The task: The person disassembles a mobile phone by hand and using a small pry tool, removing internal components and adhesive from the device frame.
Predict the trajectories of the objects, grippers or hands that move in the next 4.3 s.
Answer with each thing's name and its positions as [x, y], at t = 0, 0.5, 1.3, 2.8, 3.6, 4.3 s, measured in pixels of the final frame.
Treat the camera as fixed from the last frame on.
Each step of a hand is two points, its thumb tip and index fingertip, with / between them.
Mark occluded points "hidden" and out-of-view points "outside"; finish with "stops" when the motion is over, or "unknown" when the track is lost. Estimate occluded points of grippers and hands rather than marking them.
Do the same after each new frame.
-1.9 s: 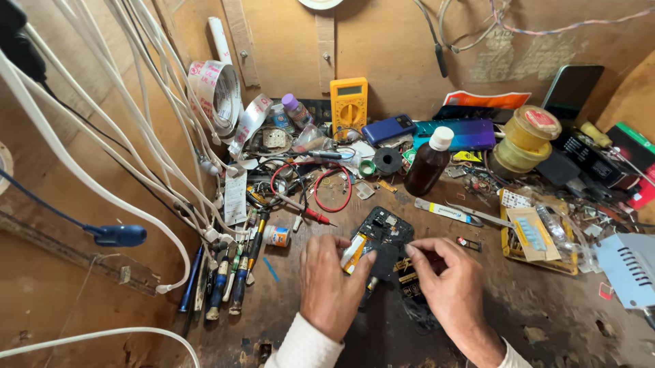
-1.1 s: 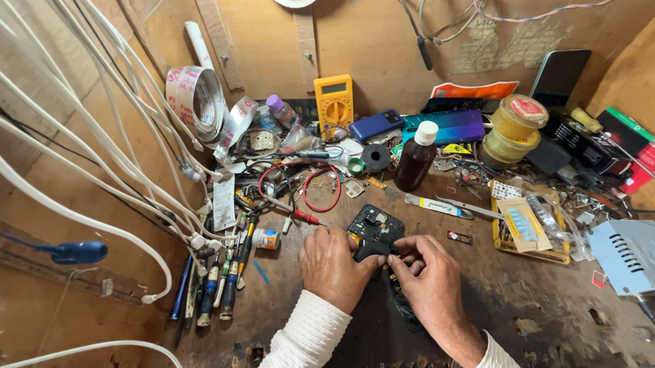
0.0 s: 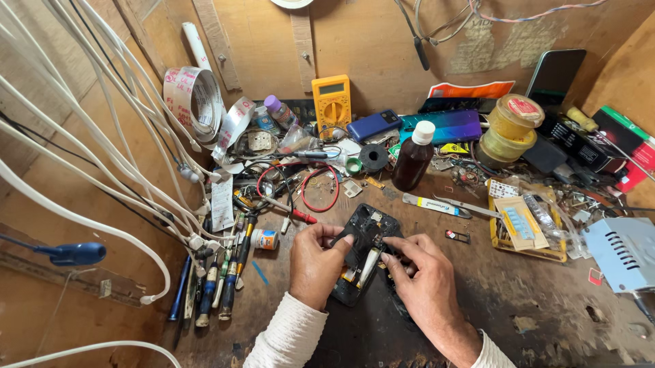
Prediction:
left hand: [351, 238]/[344, 233] [345, 243]/[335, 229] [347, 247]/[328, 238] [346, 277]/[355, 236] [357, 262]/[362, 239] [314, 255]/[320, 211]

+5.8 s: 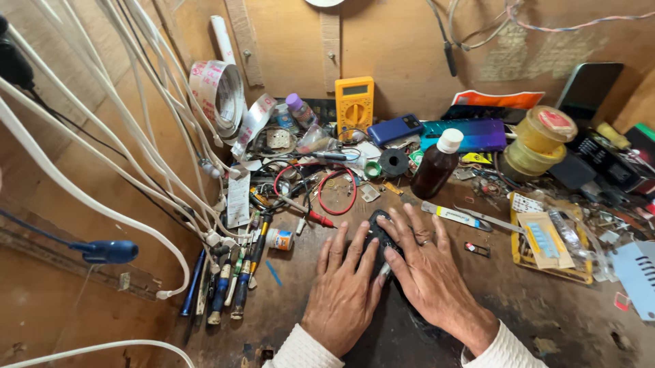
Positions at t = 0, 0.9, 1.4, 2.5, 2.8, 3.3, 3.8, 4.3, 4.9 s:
left hand: [382, 274]/[373, 237] [383, 282]/[364, 230] [390, 279]/[345, 217] [384, 282]/[373, 245] [384, 283]/[373, 246] [384, 284]/[373, 246] [385, 284]/[362, 237] [384, 288]/[336, 222] [384, 282]/[333, 223]
right hand: [390, 252]/[385, 216] [396, 252]/[388, 213] [420, 242]/[427, 198] [427, 246]/[409, 227] [422, 252]/[404, 234] [427, 248]/[411, 235] [439, 244]/[419, 230] [443, 242]/[424, 227] [416, 247]/[418, 236]

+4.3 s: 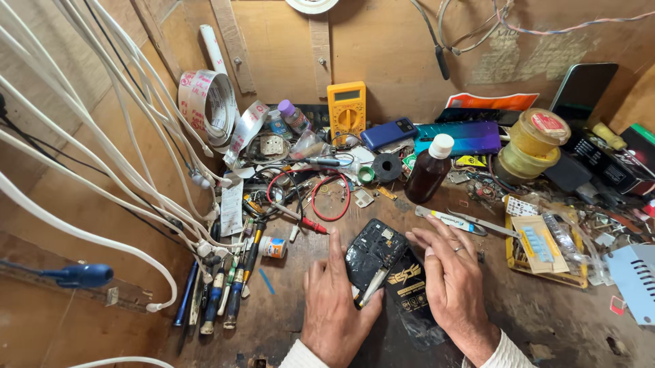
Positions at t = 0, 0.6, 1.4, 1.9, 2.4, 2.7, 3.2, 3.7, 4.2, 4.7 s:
curved metal tweezers: [485, 224] [485, 224] [485, 224] [485, 224] [485, 224] [485, 224] [485, 224] [485, 224] [484, 225] [461, 244]
left hand: [378, 297]/[329, 231] [378, 291]/[326, 232] [378, 296]/[339, 239] [377, 296]/[342, 242] [378, 296]/[344, 244] stops
right hand: [436, 251]/[417, 235] [409, 256]/[410, 244] [412, 280]/[396, 258] [397, 277]/[397, 264] [400, 272]/[401, 261] [393, 275]/[398, 267] [395, 280]/[398, 276] [407, 264]/[410, 257] [482, 225]/[481, 220] [467, 243]/[458, 227]

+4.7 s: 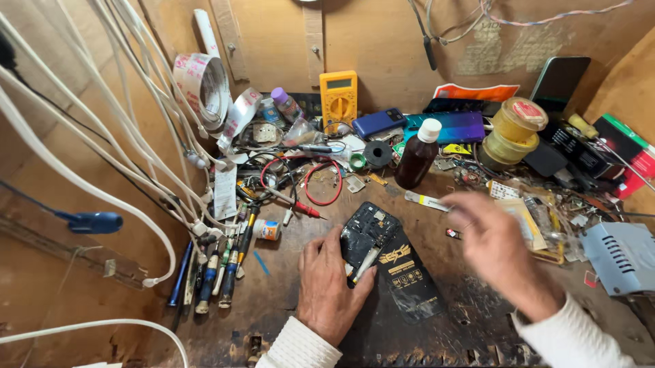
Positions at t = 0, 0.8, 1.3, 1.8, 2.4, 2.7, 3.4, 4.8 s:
opened black smartphone: [362, 245] [363, 244] [364, 244] [363, 241] [364, 238] [363, 236] [364, 237] [368, 232]
curved metal tweezers: [445, 221] [406, 251] [408, 249] [407, 247] [407, 247] [407, 244] [407, 244] [415, 210]
left hand: [371, 271]/[338, 225] [370, 272]/[340, 225] [368, 271]/[339, 219] [371, 269]/[337, 220] [385, 245]/[342, 199] [378, 243]/[344, 201] [384, 244]/[350, 209] [382, 244]/[357, 210]
right hand: [451, 219]/[442, 204] [404, 251]/[404, 244] [405, 250]/[406, 243] [403, 250]/[404, 243] [403, 251]/[404, 242] [404, 250]/[405, 240] [406, 248]/[407, 240] [403, 211]/[406, 209]

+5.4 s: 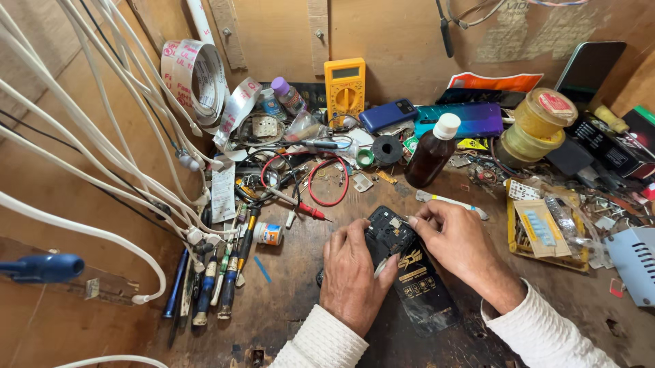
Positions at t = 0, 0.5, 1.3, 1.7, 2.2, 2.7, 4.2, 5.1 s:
opened black smartphone: [377, 246] [377, 248] [379, 250] [381, 250] [379, 250] [379, 251] [384, 259] [374, 258]
curved metal tweezers: [428, 222] [424, 221] [431, 217] [429, 226] [426, 227] [422, 227] [465, 252] [478, 265]
left hand: [393, 259]/[365, 221] [392, 260]/[365, 223] [394, 262]/[367, 225] [396, 259]/[369, 223] [395, 261]/[370, 226] [394, 262]/[371, 226] [403, 266]/[370, 221] [379, 269]/[347, 237]
right hand: [413, 220]/[418, 217] [411, 217]/[419, 219] [412, 217]/[419, 219] [416, 221]/[419, 218] [410, 222]/[418, 217] [411, 226]/[414, 216] [448, 240]/[454, 233] [448, 254]/[458, 241]

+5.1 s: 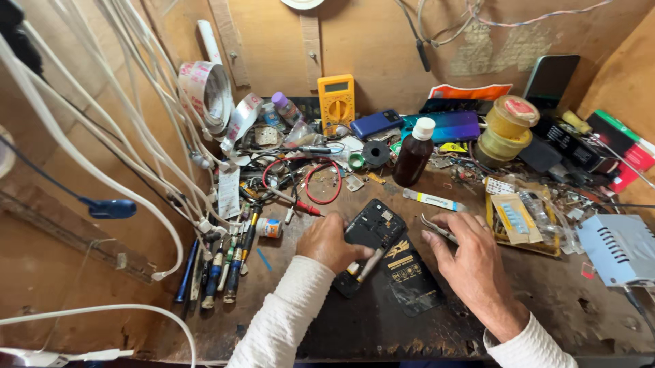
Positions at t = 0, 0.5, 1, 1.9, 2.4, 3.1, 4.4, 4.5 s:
opened black smartphone: [365, 245] [364, 225] [369, 215] [369, 213] [367, 213] [351, 224] stops
left hand: [369, 254]/[341, 228] [357, 220]/[360, 222] [356, 216]/[359, 206] [351, 215]/[355, 206] [352, 215]/[355, 203] [311, 204]/[359, 193] [317, 202]/[365, 202] [317, 203]/[365, 203]
right hand: [427, 235]/[435, 223] [424, 244]/[430, 233] [406, 255]/[401, 244] [410, 251]/[403, 241] [405, 254]/[401, 241] [399, 248]/[396, 244] [378, 241]/[383, 241] [378, 241]/[383, 243]

